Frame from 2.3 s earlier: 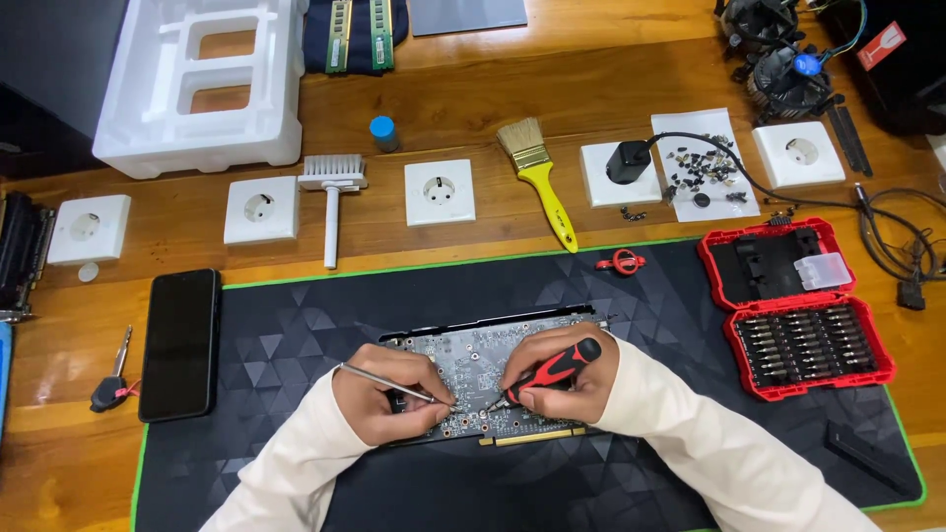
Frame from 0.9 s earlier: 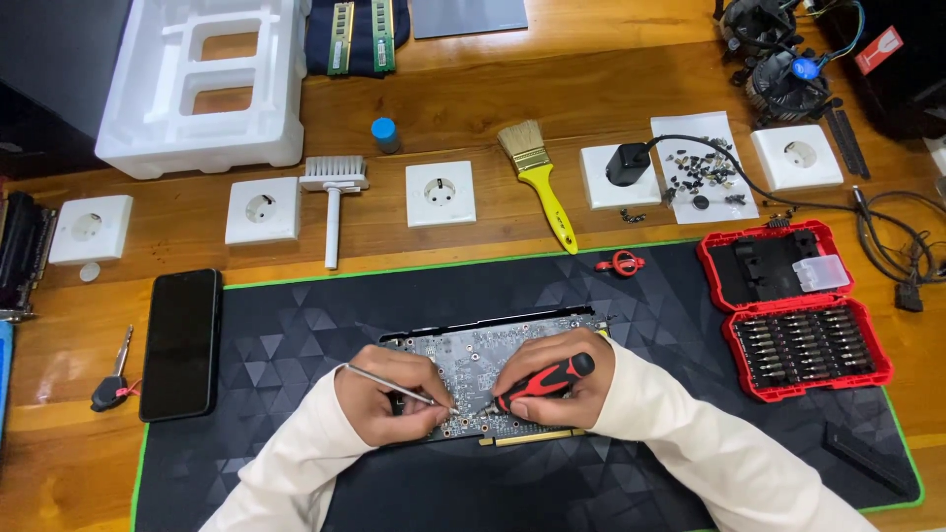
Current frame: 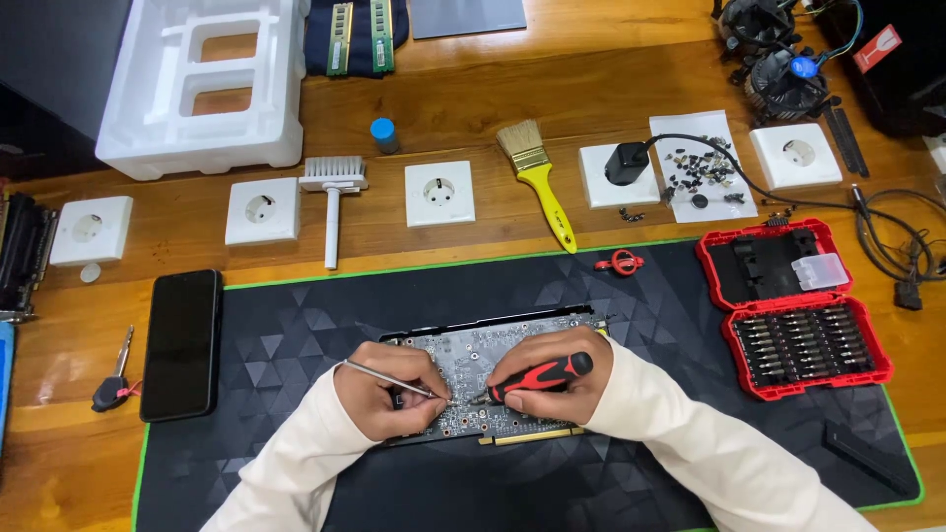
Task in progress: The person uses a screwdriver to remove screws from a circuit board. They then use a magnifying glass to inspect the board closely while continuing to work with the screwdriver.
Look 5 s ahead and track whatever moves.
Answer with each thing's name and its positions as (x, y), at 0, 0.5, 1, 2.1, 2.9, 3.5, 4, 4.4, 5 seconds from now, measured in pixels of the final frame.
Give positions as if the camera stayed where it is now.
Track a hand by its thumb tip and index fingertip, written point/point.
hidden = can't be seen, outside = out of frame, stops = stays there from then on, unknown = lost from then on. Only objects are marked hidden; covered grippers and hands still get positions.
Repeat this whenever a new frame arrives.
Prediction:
red and black screwdriver: (540, 377) (538, 380) (538, 374) (582, 317) (561, 319) (561, 319) (559, 320) (576, 303) (620, 281)
thin silver craft knife: (396, 383) (396, 382) (396, 382) (394, 371) (412, 357) (413, 356) (413, 357) (409, 356) (355, 329)
left hand: (444, 402)/(444, 406) (443, 400)/(443, 407) (442, 400)/(445, 404) (453, 377)/(460, 370) (455, 343)/(467, 334) (455, 342)/(466, 329) (455, 344)/(466, 332) (454, 345)/(464, 333) (398, 325)/(407, 315)
right hand: (503, 402)/(490, 388) (503, 402)/(490, 391) (502, 395)/(489, 381) (542, 339)/(539, 323) (516, 335)/(513, 315) (514, 336)/(511, 316) (514, 337)/(509, 319) (528, 324)/(525, 304) (573, 301)/(577, 289)

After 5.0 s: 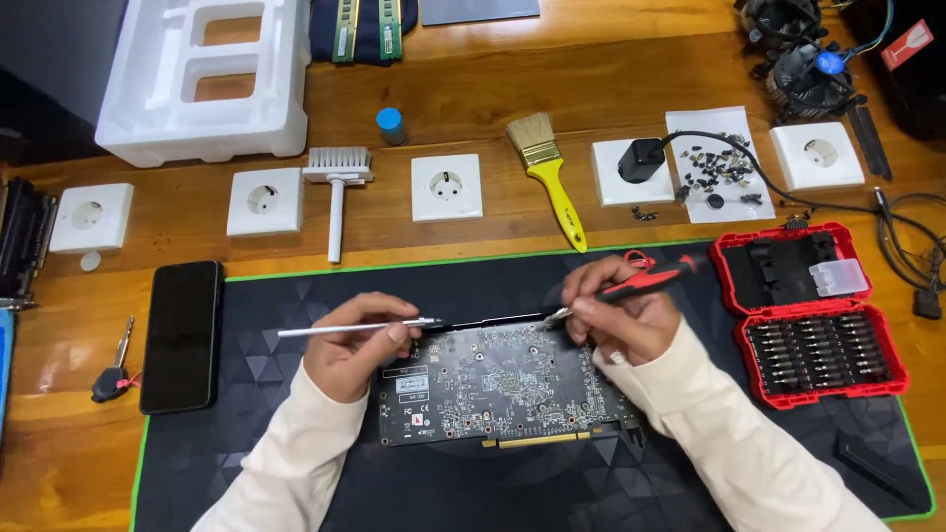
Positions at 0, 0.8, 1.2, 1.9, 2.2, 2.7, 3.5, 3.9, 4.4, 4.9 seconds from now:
red and black screwdriver: (633, 285) (665, 268) (575, 334) (635, 342) (654, 358) (772, 329) (655, 275) (637, 295) (627, 290) (574, 365)
thin silver craft knife: (358, 328) (349, 291) (363, 292) (430, 326) (434, 347) (412, 334) (425, 346) (426, 346) (444, 350) (463, 369)
red magnifying glass with tweezers: (637, 262) (637, 262) (637, 262) (637, 262) (637, 262) (637, 262) (617, 298) (615, 295) (610, 282) (510, 358)
graphics card circuit board: (507, 381) (507, 381) (499, 381) (573, 417) (574, 418) (576, 433) stops
left hand: (401, 325)/(411, 314) (351, 273)/(367, 320) (369, 278)/(377, 326) (437, 329)/(445, 372) (442, 367)/(448, 408) (425, 351)/(460, 367) (452, 355)/(472, 371) (451, 352)/(474, 361) (473, 355)/(491, 358) (508, 364)/(509, 349)
right hand: (583, 305)/(587, 291) (627, 263)/(607, 245) (527, 356)/(524, 314) (610, 381)/(584, 325) (628, 396)/(610, 344) (701, 319)/(737, 306) (621, 305)/(633, 269) (612, 324)/(618, 286) (645, 316)/(613, 271) (520, 391)/(535, 353)

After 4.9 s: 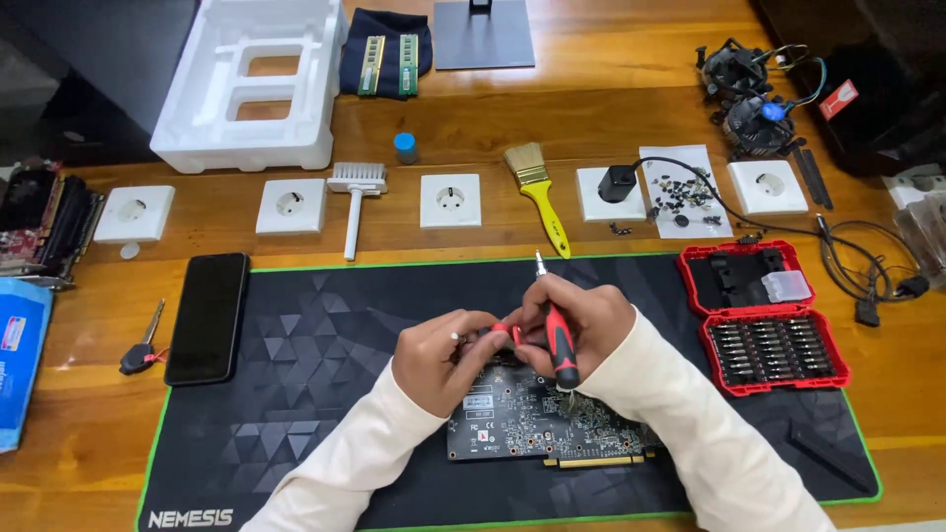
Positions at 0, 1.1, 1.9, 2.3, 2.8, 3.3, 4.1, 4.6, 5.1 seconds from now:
red and black screwdriver: (557, 331) (606, 282) (555, 290) (569, 285) stops
thin silver craft knife: (464, 338) (398, 294) (404, 290) (432, 292) (452, 284) (437, 301) (442, 295) stops
red magnifying glass with tweezers: (504, 332) (487, 312) (492, 313) (514, 317) (573, 269) (580, 270) (515, 323) stops
left hand: (503, 335)/(503, 323) (450, 295)/(459, 297) (455, 292)/(463, 296) (481, 292)/(484, 296) (443, 299)/(449, 266) (430, 298)/(416, 298) (510, 330)/(508, 320) (501, 323)/(497, 314) (501, 327)/(496, 325)
right hand: (512, 355)/(525, 323) (563, 279)/(559, 252) (570, 298)/(571, 285) (522, 344)/(522, 305) (568, 284)/(573, 259) (577, 287)/(581, 261) (523, 330)/(529, 325) (508, 339)/(514, 325) (511, 340)/(516, 322)

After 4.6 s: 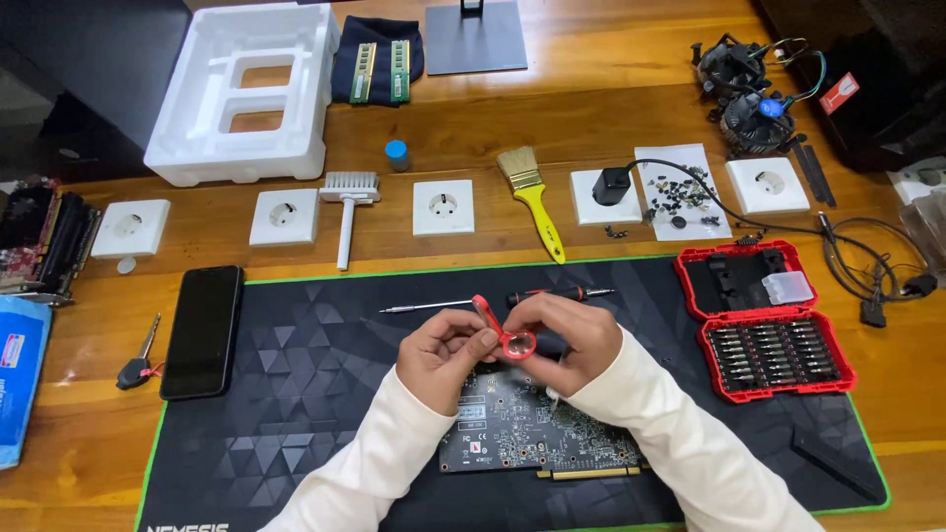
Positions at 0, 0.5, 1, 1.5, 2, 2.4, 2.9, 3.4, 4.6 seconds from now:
left hand: (493, 332)/(490, 322) (493, 336)/(489, 333) (491, 340)/(488, 341) (496, 340)/(494, 342) (490, 342)/(493, 342) (493, 342)/(489, 338) (496, 345)/(486, 341) (500, 355)/(486, 324) (489, 357)/(487, 357)

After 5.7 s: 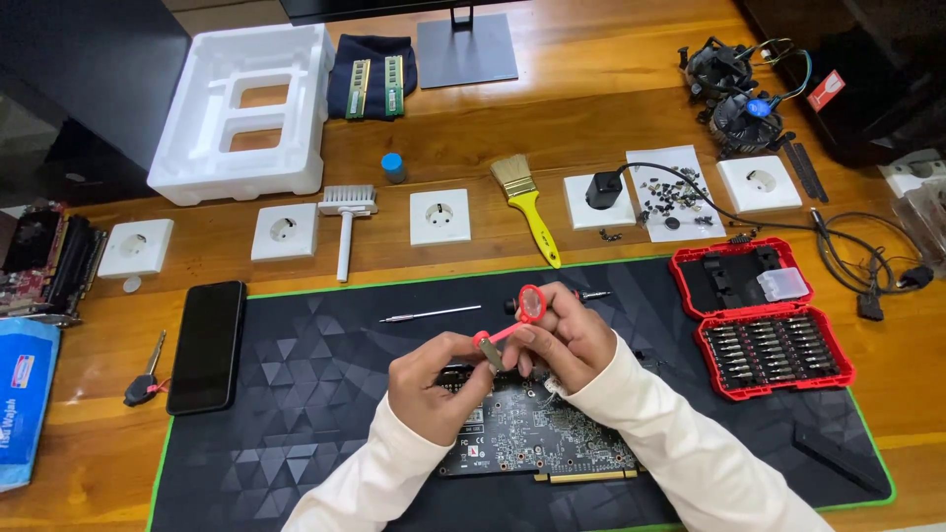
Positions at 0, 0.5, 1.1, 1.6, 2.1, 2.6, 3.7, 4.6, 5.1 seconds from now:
red magnifying glass with tweezers: (511, 327) (510, 325) (516, 321) (515, 326) (521, 320) (515, 351) (508, 332) (517, 328) (495, 333)
left hand: (487, 362)/(488, 355) (485, 361)/(487, 354) (495, 365)/(500, 358) (492, 382)/(505, 364) (504, 371)/(506, 351) (473, 352)/(470, 347) (502, 390)/(497, 392) (472, 358)/(465, 361) (440, 342)/(442, 330)
right hand: (518, 330)/(522, 326) (514, 327)/(510, 328) (530, 316)/(522, 317) (523, 318)/(513, 329) (529, 321)/(521, 306) (514, 377)/(517, 325) (542, 294)/(540, 321) (519, 337)/(514, 318) (510, 343)/(510, 317)

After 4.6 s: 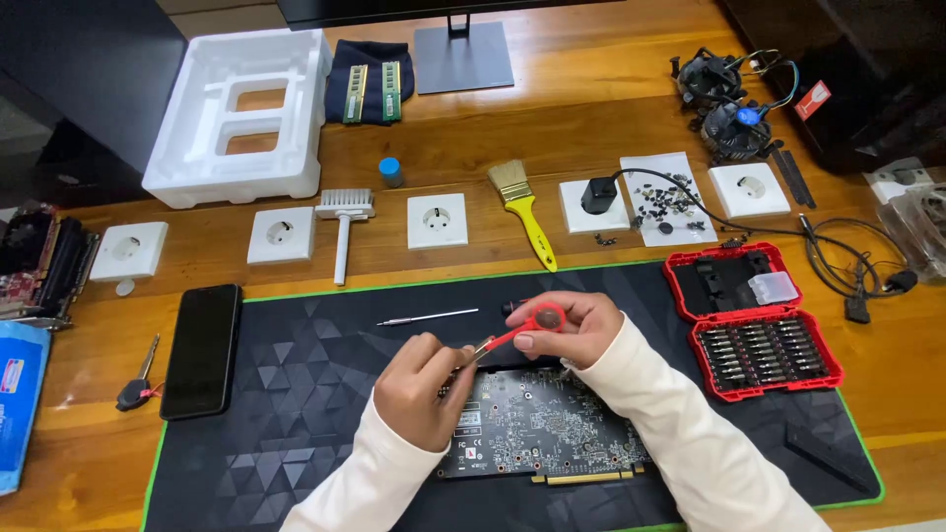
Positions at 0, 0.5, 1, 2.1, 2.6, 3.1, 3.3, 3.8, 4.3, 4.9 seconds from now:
red and black screwdriver: (525, 306) (525, 306) (525, 306) (557, 280) (563, 338) (562, 341) (558, 344) (554, 351) (555, 350) (586, 315)
red magnifying glass with tweezers: (516, 331) (495, 336) (497, 347) (499, 414) (492, 417) (493, 418) (493, 418) (491, 418) (492, 420) (478, 386)
left hand: (472, 361)/(465, 364) (440, 345)/(442, 333) (457, 353)/(454, 336) (462, 422)/(471, 409) (458, 428)/(465, 413) (464, 434)/(464, 414) (457, 430)/(466, 411) (459, 434)/(462, 412) (467, 439)/(461, 415) (444, 404)/(451, 387)
right hand: (517, 340)/(512, 321) (510, 346)/(509, 320) (504, 354)/(507, 340) (567, 293)/(568, 283) (546, 363)/(549, 350) (541, 366)/(541, 358) (538, 368)/(540, 355) (536, 374)/(534, 370) (538, 370)/(536, 365) (573, 319)/(574, 325)

